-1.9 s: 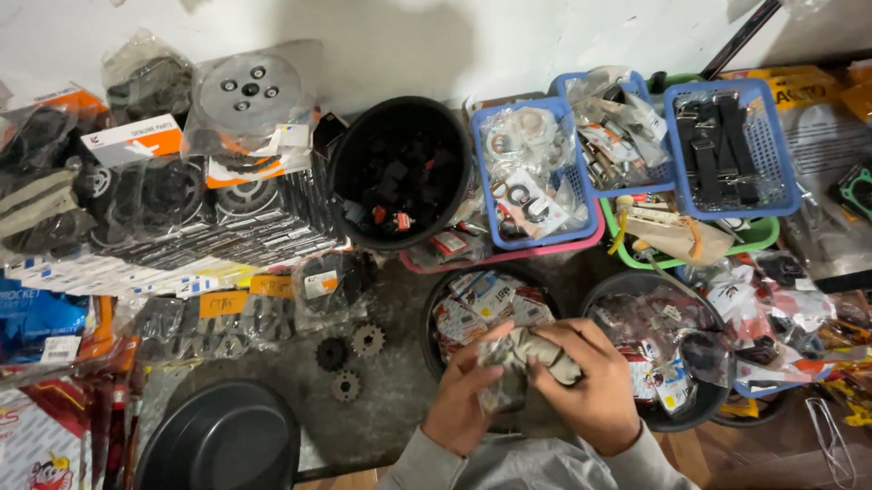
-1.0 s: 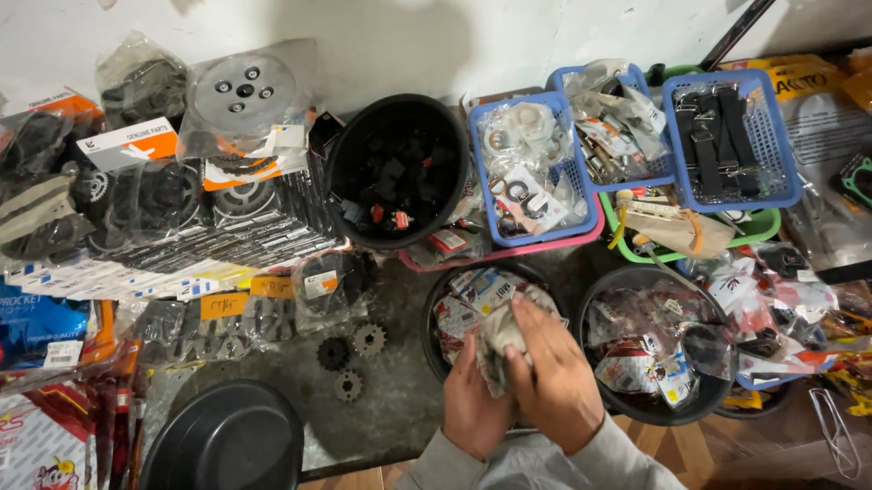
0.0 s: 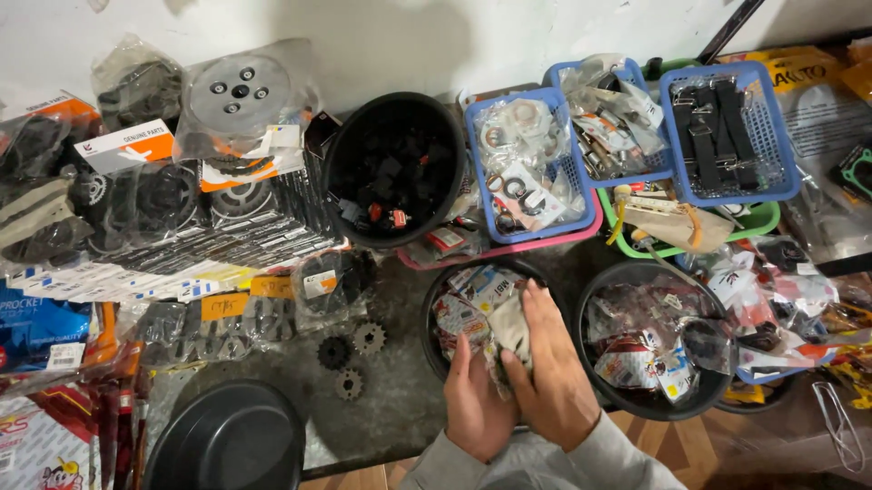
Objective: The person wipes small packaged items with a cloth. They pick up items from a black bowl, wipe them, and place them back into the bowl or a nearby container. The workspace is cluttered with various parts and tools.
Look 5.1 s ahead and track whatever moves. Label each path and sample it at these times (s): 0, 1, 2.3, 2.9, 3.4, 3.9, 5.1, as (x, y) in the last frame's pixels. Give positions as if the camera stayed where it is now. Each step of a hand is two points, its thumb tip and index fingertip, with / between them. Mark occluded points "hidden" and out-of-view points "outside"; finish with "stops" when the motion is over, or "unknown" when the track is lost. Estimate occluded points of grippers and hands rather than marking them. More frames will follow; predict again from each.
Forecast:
grey-beige wiping cloth: (510, 333) (475, 367) (581, 384) (507, 428) (522, 345) (475, 397) (478, 362)
white and blue MBT sprocket packet: (496, 357) (515, 338) (518, 367) (483, 364) (498, 381) (485, 354) hidden
left hand: (461, 335)/(506, 315) (431, 333)/(496, 305) (479, 352)/(476, 367) (471, 324)/(486, 310) (482, 333)/(502, 321) (446, 320)/(498, 287) (453, 321)/(505, 288)
right hand: (505, 357)/(523, 295) (489, 401)/(483, 333) (558, 387)/(556, 364) (504, 448)/(491, 392) (509, 365)/(533, 324) (478, 440)/(475, 393) (483, 379)/(484, 314)

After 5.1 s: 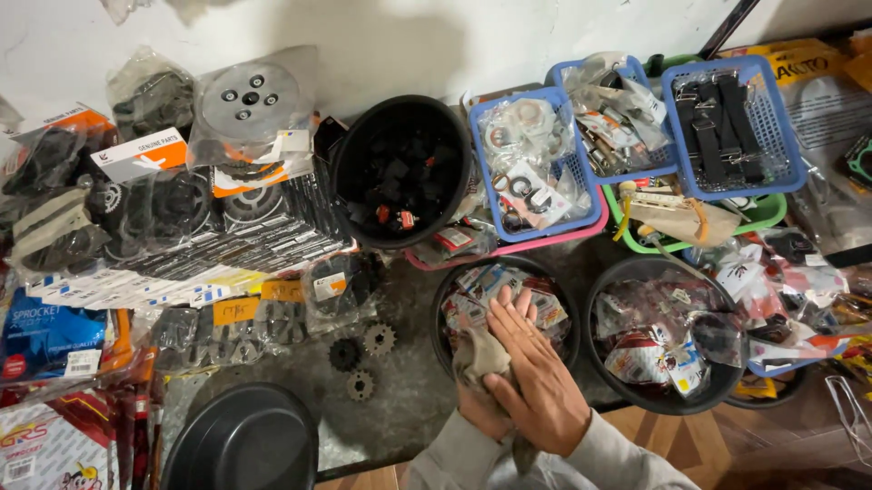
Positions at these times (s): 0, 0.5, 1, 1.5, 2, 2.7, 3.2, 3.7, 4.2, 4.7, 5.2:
grey-beige wiping cloth: (484, 361) (476, 401) (513, 349) (580, 384) (572, 390) (575, 388) (584, 397) (660, 403) stops
white and blue MBT sprocket packet: hidden (498, 347) (501, 416) (464, 396) (470, 312) stops
left hand: (459, 320)/(509, 287) (438, 317)/(480, 279) (491, 346)/(530, 344) (456, 352)/(469, 362) (471, 314)/(458, 310) (454, 325)/(462, 301) (489, 375)/(487, 336) (487, 376)/(486, 337) (491, 380)/(486, 353) stops
right hand: (489, 377)/(489, 313) (480, 422)/(472, 354) (523, 361)/(516, 321) (588, 381)/(586, 366) (578, 387)/(573, 375) (581, 387)/(578, 374) (589, 393)/(594, 370) (658, 395)/(665, 380) (655, 401)/(664, 365) (655, 399)/(658, 370) (652, 399)/(660, 372)

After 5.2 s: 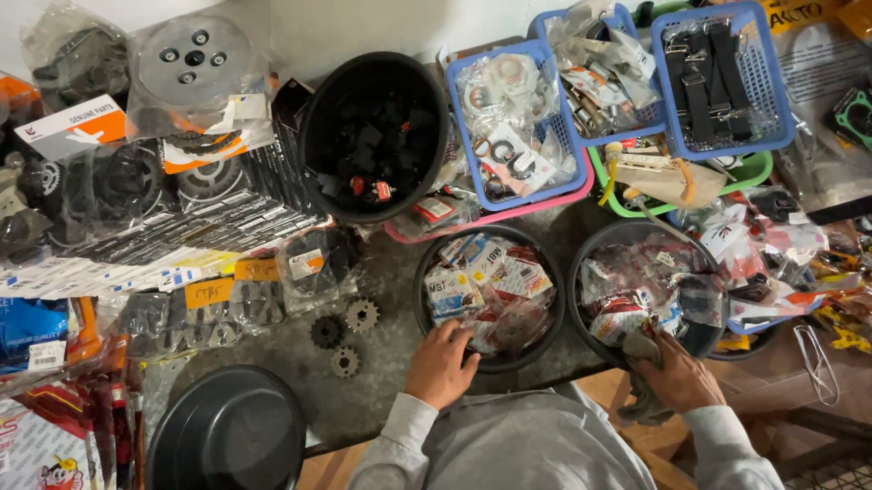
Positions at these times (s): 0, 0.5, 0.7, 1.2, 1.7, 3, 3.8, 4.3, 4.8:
grey-beige wiping cloth: (644, 370) (650, 364) (649, 363) (540, 399) (548, 315) (469, 337) (503, 370) (479, 346) (469, 368)
white and blue MBT sprocket packet: (669, 314) (671, 312) (674, 311) (519, 330) (498, 354) hidden (493, 366) (496, 345) (500, 325)
left hand: (475, 355)/(470, 331) (474, 355)/(469, 330) (473, 353)/(470, 328) (486, 315)/(509, 306) (474, 307)/(508, 295) (457, 306)/(502, 270) (468, 320)/(515, 284) (464, 300)/(514, 267) (452, 297)/(508, 255)
right hand: (640, 364)/(647, 336) (659, 366)/(661, 331) (659, 366)/(657, 326) (569, 417)/(534, 355) (548, 341)/(552, 289) (479, 380)/(477, 315) (488, 339)/(493, 282) (486, 373)/(473, 320) (482, 405)/(463, 350)

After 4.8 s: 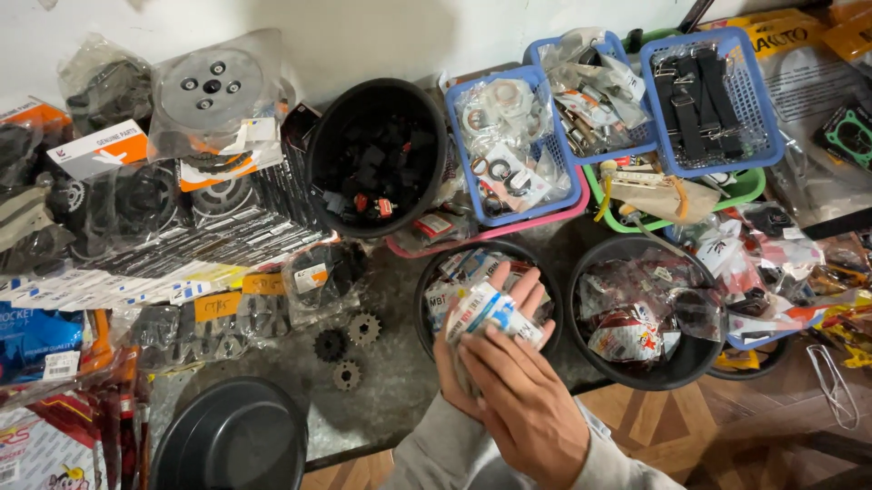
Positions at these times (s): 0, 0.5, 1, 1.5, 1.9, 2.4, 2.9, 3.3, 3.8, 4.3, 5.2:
grey-beige wiping cloth: (469, 370) (508, 362) (473, 371) (515, 370) (484, 346) (522, 362) (592, 334) (590, 348) (579, 350) (580, 348) (502, 319)
white and blue MBT sprocket packet: (493, 317) (488, 340) (489, 311) (497, 362) (482, 339) (515, 370) (498, 353) (501, 347) (464, 361) (478, 353) (488, 333)
left hand: (453, 302)/(507, 263) (465, 313)/(500, 290) (443, 291)/(496, 249) (474, 318)/(534, 282) (480, 320)/(525, 281) (529, 346)/(558, 338) (466, 322)/(497, 312) (485, 328)/(494, 315) (456, 317)/(481, 316) (474, 326)/(489, 305) (486, 319)/(508, 309)
right hand: (481, 407)/(463, 352) (500, 331)/(499, 282) (486, 408)/(472, 353) (501, 323)/(493, 276) (496, 385)/(486, 330) (516, 329)/(500, 295) (615, 301)/(588, 291) (582, 342)/(591, 301) (585, 330)/(580, 306) (593, 315)/(577, 305) (510, 338)/(503, 295)

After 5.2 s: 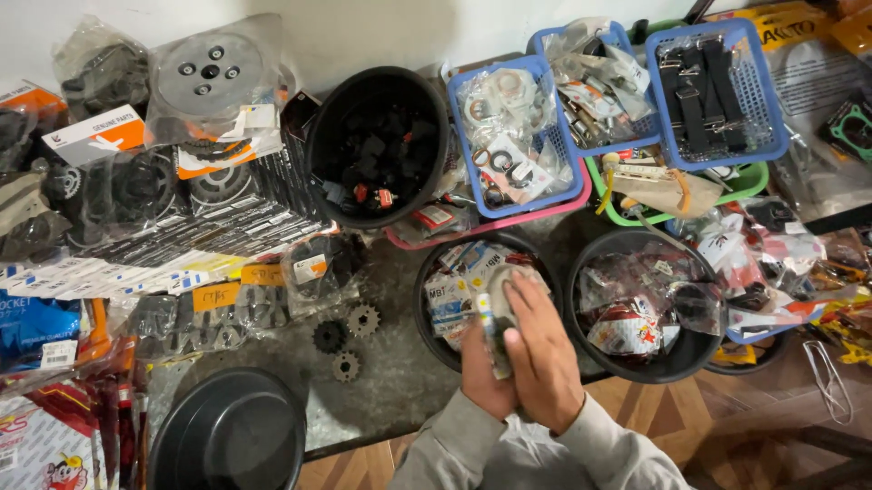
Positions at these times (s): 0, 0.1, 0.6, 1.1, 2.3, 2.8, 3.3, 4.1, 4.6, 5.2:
grey-beige wiping cloth: (504, 316) (490, 325) (499, 355) (480, 358) (476, 327) (503, 330) (481, 352) (511, 351) (475, 353) (475, 357)
white and blue MBT sprocket packet: (489, 329) (481, 327) (484, 315) (487, 301) hidden (476, 313) (493, 301) (497, 344) (477, 309) (472, 311)
left hand: (488, 315)/(510, 306) (477, 308)/(505, 280) (476, 300)/(507, 283) (456, 290)/(495, 252) (461, 293)/(491, 271) (453, 283)/(488, 250) (464, 291)/(508, 260) (486, 294)/(516, 273) (446, 285)/(488, 254) (443, 290)/(481, 258)
right hand: (512, 334)/(505, 291) (497, 350)/(491, 301) (499, 336)/(497, 284) (485, 371)/(482, 312) (480, 336)/(475, 285) (510, 330)/(499, 283) (494, 352)/(476, 308) (506, 322)/(493, 285) (489, 370)/(472, 340) (491, 377)/(473, 348)

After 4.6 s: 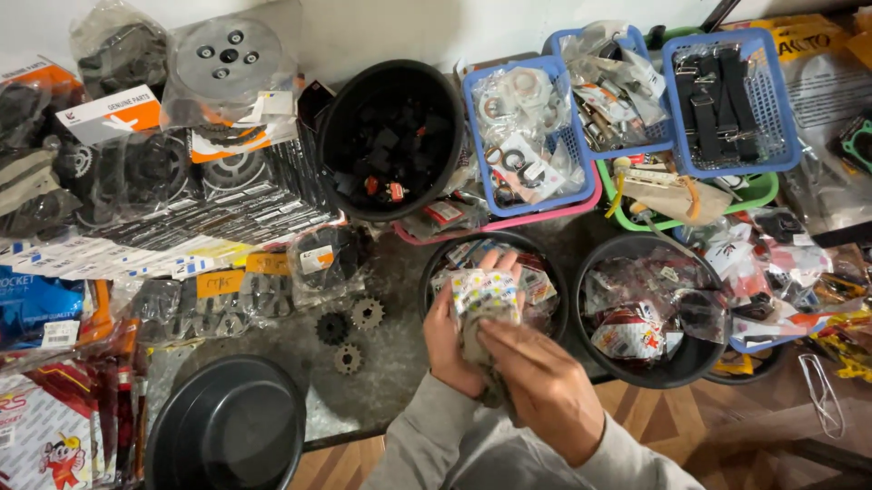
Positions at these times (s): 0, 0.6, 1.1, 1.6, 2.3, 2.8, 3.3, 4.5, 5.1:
grey-beige wiping cloth: (485, 348) (485, 353) (525, 352) (608, 359) (660, 396) (655, 374) (655, 341) (569, 336) (509, 343)
white and blue MBT sprocket packet: (485, 305) (480, 307) (496, 340) (469, 363) (500, 315) (504, 313) (504, 313) hidden hidden
clear plastic packet with red print: hidden hidden hidden hidden hidden hidden hidden (515, 322) (506, 290)
left hand: (456, 279)/(499, 251) (453, 284)/(492, 254) (478, 303)/(514, 287) (453, 332)/(478, 322) (508, 347)/(507, 316) (504, 362)/(505, 333) (505, 361)/(505, 333) (504, 309)/(528, 280) (481, 286)/(529, 256)
right hand: (499, 366)/(484, 335) (500, 373)/(483, 343) (528, 330)/(506, 307) (630, 338)/(620, 315) (679, 365)/(658, 342) (667, 345)/(660, 322) (684, 318)/(663, 306) (590, 309)/(576, 287) (509, 371)/(505, 335)

